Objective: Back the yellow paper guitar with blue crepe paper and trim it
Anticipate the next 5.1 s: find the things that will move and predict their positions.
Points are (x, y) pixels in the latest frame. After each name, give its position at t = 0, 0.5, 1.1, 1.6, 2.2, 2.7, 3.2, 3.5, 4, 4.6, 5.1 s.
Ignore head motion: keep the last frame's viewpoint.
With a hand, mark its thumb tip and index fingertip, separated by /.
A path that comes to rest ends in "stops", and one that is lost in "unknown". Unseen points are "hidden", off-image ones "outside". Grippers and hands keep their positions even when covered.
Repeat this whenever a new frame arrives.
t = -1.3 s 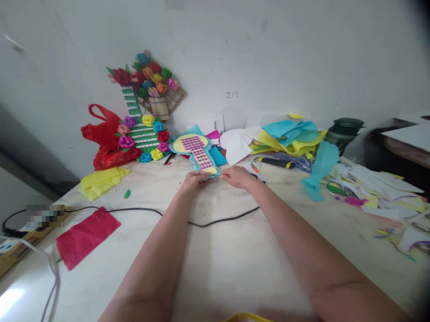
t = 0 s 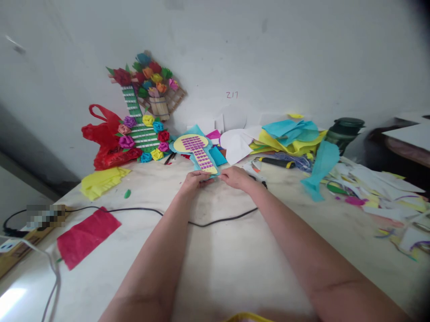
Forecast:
yellow paper guitar with blue crepe backing: (198, 152) (198, 152) (198, 152) (198, 152) (197, 152) (201, 150) (220, 142) (227, 149) (230, 145) (242, 150) (241, 149)
black-handled scissors: (245, 177) (244, 177) (249, 174) (248, 176) (239, 179) (239, 181) (243, 183) (239, 186) (235, 185) (232, 186) (232, 188)
left hand: (210, 176)/(210, 174) (211, 174)/(209, 174) (210, 176)/(208, 170) (209, 177)/(207, 171) (209, 178)/(208, 168) (213, 177)/(208, 161) (215, 183)/(216, 165) (211, 181)/(212, 161) (209, 181)/(211, 164) (211, 178)/(213, 166) (211, 182)/(212, 167)
right hand: (220, 176)/(223, 179) (219, 176)/(222, 179) (222, 175)/(227, 179) (222, 176)/(227, 180) (219, 170)/(225, 175) (223, 161)/(224, 170) (227, 160)/(230, 166) (225, 165)/(233, 167) (222, 166)/(230, 165) (226, 166)/(234, 168) (222, 166)/(225, 170)

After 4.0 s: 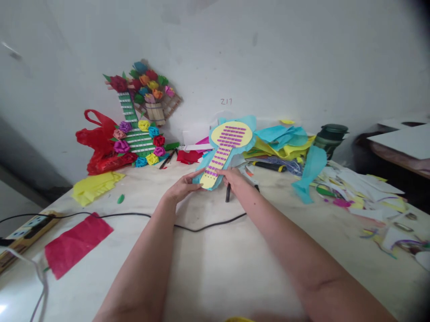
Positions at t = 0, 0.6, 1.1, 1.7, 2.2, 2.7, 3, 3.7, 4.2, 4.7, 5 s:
yellow paper guitar with blue crepe backing: (224, 150) (236, 155) stops
right hand: (216, 170)/(224, 169) (220, 171)/(228, 172) (216, 171)/(219, 174) (217, 174)/(220, 174) (216, 174)/(217, 174) (215, 175)/(216, 176) (213, 177)/(215, 177) stops

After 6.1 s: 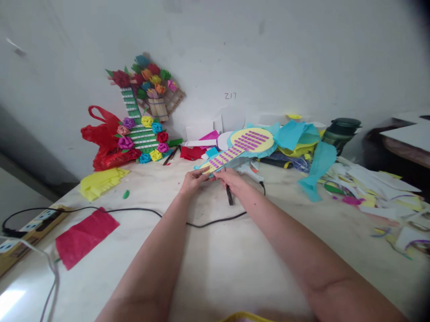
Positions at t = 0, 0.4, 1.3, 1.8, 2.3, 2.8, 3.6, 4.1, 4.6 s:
black-handled scissors: (228, 191) (228, 191) (228, 191) (228, 191) (227, 191) (227, 191) (235, 177) (240, 168) (240, 168)
right hand: (214, 173)/(216, 173) (214, 173)/(215, 173) (213, 174)/(214, 173) (214, 174)/(214, 174) (214, 173)/(213, 173) (214, 172)/(213, 173) (216, 181)/(215, 182) (216, 177)/(217, 175) (215, 174)/(215, 173)

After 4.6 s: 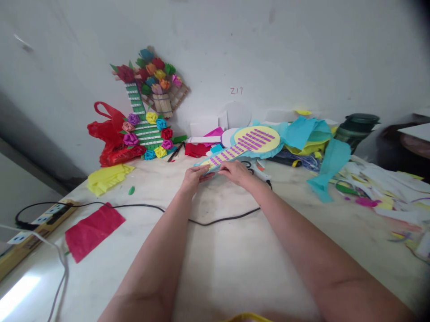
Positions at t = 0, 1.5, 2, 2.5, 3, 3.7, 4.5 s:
left hand: (210, 168)/(210, 167) (211, 169)/(211, 168) (214, 173)/(213, 167) (213, 171)/(213, 167) (214, 171)/(214, 166) (207, 163)/(197, 160) (210, 167)/(213, 165)

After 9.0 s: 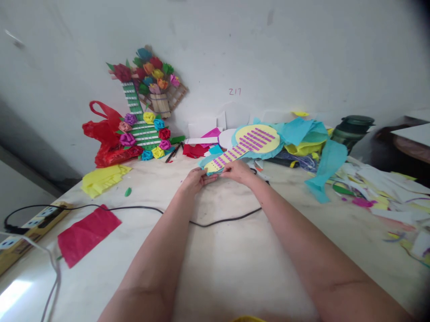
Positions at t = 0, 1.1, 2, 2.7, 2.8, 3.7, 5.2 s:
yellow paper guitar with blue crepe backing: (243, 149) (241, 148) (219, 143) stops

